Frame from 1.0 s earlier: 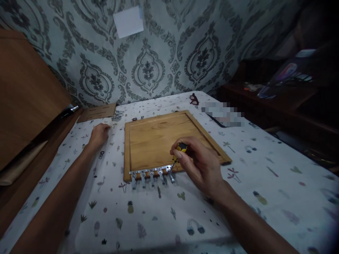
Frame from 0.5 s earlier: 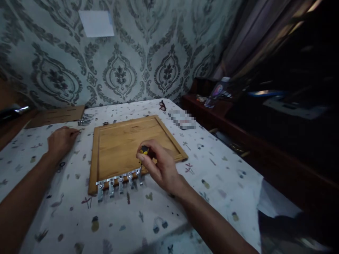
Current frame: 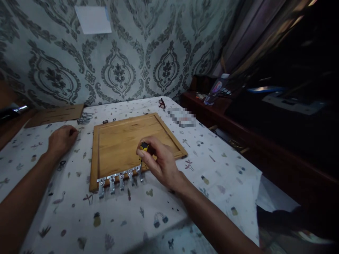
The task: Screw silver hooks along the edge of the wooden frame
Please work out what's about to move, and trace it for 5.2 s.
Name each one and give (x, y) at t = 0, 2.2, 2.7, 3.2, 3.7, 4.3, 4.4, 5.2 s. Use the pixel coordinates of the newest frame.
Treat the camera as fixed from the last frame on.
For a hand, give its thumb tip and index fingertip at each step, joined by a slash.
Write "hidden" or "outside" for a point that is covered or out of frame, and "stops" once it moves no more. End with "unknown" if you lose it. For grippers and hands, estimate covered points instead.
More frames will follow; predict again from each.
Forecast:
right hand: (137, 152)/(138, 152) (138, 150)/(139, 150) (139, 150)/(140, 151) (138, 151)/(139, 150) (138, 152)/(139, 152) (141, 151)/(141, 149) (143, 149)/(143, 147) (143, 145)/(145, 143)

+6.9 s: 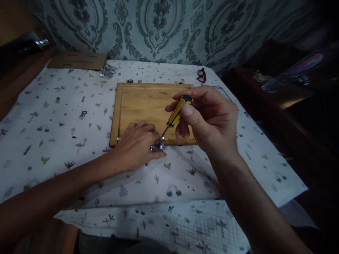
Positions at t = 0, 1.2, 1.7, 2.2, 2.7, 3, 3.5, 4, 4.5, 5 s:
right hand: (178, 109)/(176, 100) (176, 118)/(174, 110) (190, 104)/(177, 93) (182, 107)/(179, 96) (184, 107)/(183, 98) (190, 103)/(178, 97) (176, 115)/(178, 111) (172, 123)/(171, 114) (172, 126)/(171, 118) (174, 124)/(172, 109)

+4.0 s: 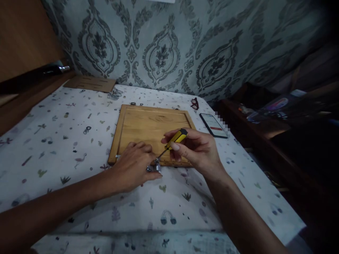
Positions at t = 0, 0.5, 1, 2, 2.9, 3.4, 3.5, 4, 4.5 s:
right hand: (167, 147)/(167, 139) (167, 150)/(166, 142) (169, 148)/(167, 135) (173, 145)/(170, 134) (174, 147)/(173, 140) (172, 146)/(174, 139) (176, 145)/(171, 132) (173, 145)/(171, 135) (177, 140)/(171, 129)

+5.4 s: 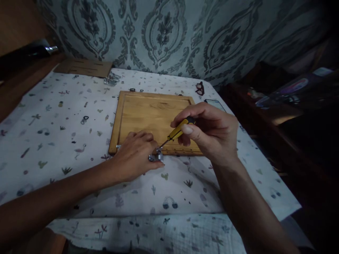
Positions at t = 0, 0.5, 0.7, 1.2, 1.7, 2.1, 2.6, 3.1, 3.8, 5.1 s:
right hand: (178, 126)/(177, 122) (175, 133)/(175, 129) (174, 137)/(178, 129) (171, 139)/(178, 132) (171, 139)/(177, 132) (171, 138)/(174, 132) (173, 133)/(176, 129) (177, 129)/(176, 128) (173, 139)/(176, 133) (180, 138)/(176, 130)

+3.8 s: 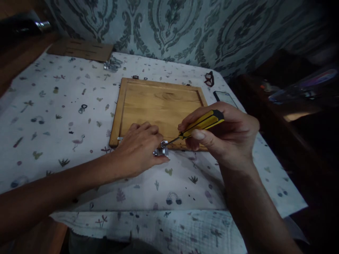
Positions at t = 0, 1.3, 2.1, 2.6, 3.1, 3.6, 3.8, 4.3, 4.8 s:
right hand: (186, 132)/(191, 125) (197, 131)/(192, 121) (192, 135)/(196, 126) (190, 132)/(192, 122) (202, 121)/(202, 114) (193, 125)/(194, 115) (189, 129)/(192, 118) (187, 135)/(189, 126) (189, 129)/(197, 116)

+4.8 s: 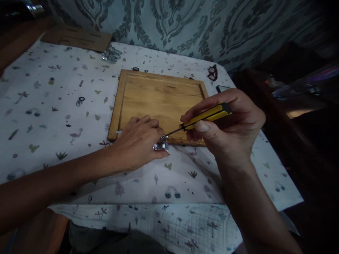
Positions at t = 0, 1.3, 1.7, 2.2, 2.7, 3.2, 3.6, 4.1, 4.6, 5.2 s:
yellow and black screwdriver: (196, 121) (201, 119) (198, 120) (195, 121) (194, 120) (195, 123) (197, 126) (196, 127) (195, 127) (205, 117)
right hand: (192, 122)/(200, 108) (213, 113)/(218, 108) (201, 115)/(210, 109) (201, 120)/(194, 100) (192, 123)/(191, 109) (183, 128)/(191, 117) (183, 132)/(191, 124) (187, 134)/(187, 124) (188, 131)/(186, 118) (203, 111)/(204, 114)

